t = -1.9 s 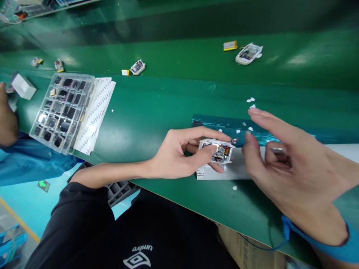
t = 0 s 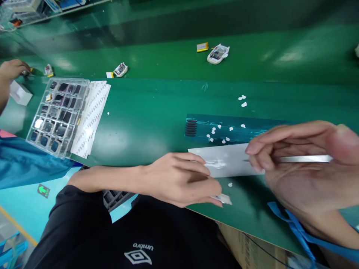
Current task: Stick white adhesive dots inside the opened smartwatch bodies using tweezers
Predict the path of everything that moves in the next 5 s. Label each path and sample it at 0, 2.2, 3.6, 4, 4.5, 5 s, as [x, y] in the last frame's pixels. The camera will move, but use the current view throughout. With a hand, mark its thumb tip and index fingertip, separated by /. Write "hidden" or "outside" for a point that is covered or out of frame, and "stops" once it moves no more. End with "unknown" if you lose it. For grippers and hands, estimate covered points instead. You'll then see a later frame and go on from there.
metal tweezers: [292, 159] [245, 156] [263, 129] [235, 132] [231, 134] [253, 137]
opened white smartwatch body with battery: [223, 199] [193, 152] [177, 128] [186, 132] [191, 136] [178, 117]
left hand: [225, 201]/[210, 186] [209, 170]/[227, 146] [192, 127]/[204, 124] [189, 129]/[193, 130] [190, 135]/[194, 134] [183, 112]/[194, 112]
right hand: [324, 121]/[261, 146] [247, 146]/[230, 150] [254, 131]/[233, 119] [216, 132]/[203, 126] [214, 132]/[203, 123] [247, 127]/[237, 108]

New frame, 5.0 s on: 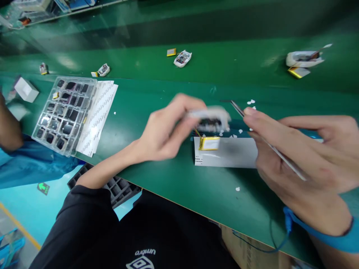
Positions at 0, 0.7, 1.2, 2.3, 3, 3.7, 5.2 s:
metal tweezers: [268, 142] [242, 173] [232, 176] [242, 174] [227, 188] [252, 176] [269, 180]
opened white smartwatch body with battery: [210, 120] [188, 115] [191, 123] [179, 98] [159, 66] [116, 66] [116, 66]
opened white smartwatch body with battery: [182, 59] [182, 59] [182, 59] [182, 59] [182, 59] [229, 157] [224, 153]
left hand: [199, 115]/[208, 115] [198, 117]/[183, 119] [200, 124]/[183, 127] [184, 99]/[180, 81] [164, 69]/[162, 63] [229, 152]/[244, 150] [235, 154]/[238, 149]
right hand: [260, 132]/[256, 113] [234, 163]/[225, 149] [229, 161]/[213, 153] [228, 157]/[228, 147] [221, 175]/[205, 170] [238, 150]/[235, 145] [242, 144]/[237, 136]

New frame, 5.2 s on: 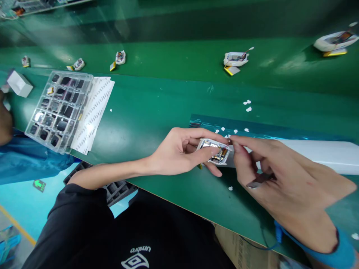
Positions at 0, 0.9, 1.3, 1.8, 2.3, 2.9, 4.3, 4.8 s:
metal tweezers: [260, 180] [225, 180] [249, 178] [270, 161] [269, 157] [239, 150] [249, 158] [249, 157]
opened white smartwatch body with battery: [216, 152] [206, 148] [208, 154] [208, 158] [184, 158] [192, 161] [204, 151] [202, 151]
left hand: [228, 153]/[232, 148] [215, 154]/[211, 144] [216, 155]/[213, 153] [221, 167]/[220, 155] [192, 157]/[197, 161] [183, 163]/[186, 162] [207, 162]/[226, 142] [208, 156]/[222, 142]
right hand: [236, 143]/[231, 136] [228, 155]/[222, 135] [223, 152]/[206, 144] [212, 153]/[216, 157] [324, 113]/[228, 158] [217, 139]/[205, 148] [239, 151]/[230, 145] [235, 151]/[225, 146]

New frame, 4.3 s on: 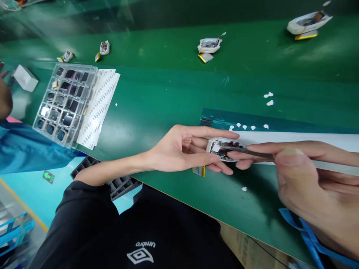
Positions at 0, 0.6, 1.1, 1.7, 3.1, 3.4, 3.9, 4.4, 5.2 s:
metal tweezers: [275, 157] [274, 156] [267, 144] [260, 133] hidden [235, 171] [227, 175] [231, 169] [239, 184]
opened white smartwatch body with battery: [224, 149] [221, 148] [211, 138] [209, 131] [191, 98] [187, 113] [188, 116] [189, 112] hidden
left hand: [222, 161]/[244, 139] [224, 154]/[239, 139] [208, 140]/[220, 138] [201, 131]/[203, 130] [196, 103]/[187, 105] [205, 116]/[181, 119] [210, 123]/[184, 125] [204, 119]/[203, 105] [150, 36]/[143, 27]

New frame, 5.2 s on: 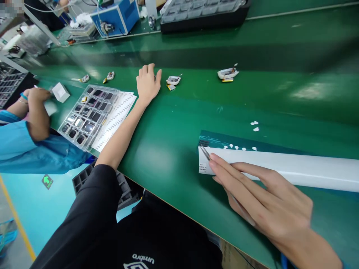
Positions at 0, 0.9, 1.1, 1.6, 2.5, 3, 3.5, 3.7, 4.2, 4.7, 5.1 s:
metal tweezers: [227, 187] [262, 187] [270, 187] [247, 187] [258, 183] [265, 181] [266, 175] [266, 172] [267, 177] [268, 183] [270, 187]
opened white smartwatch body with battery: [174, 80] [225, 160] [224, 161] [218, 164] [216, 164] [214, 161] [218, 165] [218, 162] [216, 163] [217, 166] [219, 173]
left hand: [165, 72]/[160, 66] [230, 157]/[243, 156] [227, 157]/[241, 158] [220, 158]/[235, 157] [216, 157]/[231, 157] [222, 158]/[229, 159] [230, 162]/[232, 163] [226, 159]/[230, 158] [223, 167]/[218, 155] [223, 165]/[219, 164] [227, 175]/[228, 169]

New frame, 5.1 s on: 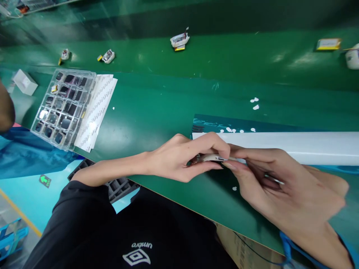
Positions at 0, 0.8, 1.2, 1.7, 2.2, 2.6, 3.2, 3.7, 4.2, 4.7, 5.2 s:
metal tweezers: [269, 176] [259, 158] [255, 150] [249, 144] [262, 139] [283, 138] [269, 148] [268, 148] [251, 146] [238, 146] [233, 147]
opened white smartwatch body with battery: [212, 158] [190, 143] [195, 150] [196, 150] [198, 141] [200, 133] [209, 144] [207, 144] [201, 118] [191, 135] [192, 139]
left hand: [221, 165]/[222, 158] [197, 152]/[200, 148] [207, 159]/[199, 150] [207, 159]/[200, 150] [207, 159]/[201, 150] [210, 144]/[216, 131] [221, 160]/[231, 142] [219, 156]/[229, 141] [203, 119]/[215, 116] [193, 133]/[197, 136] [185, 134]/[193, 137]

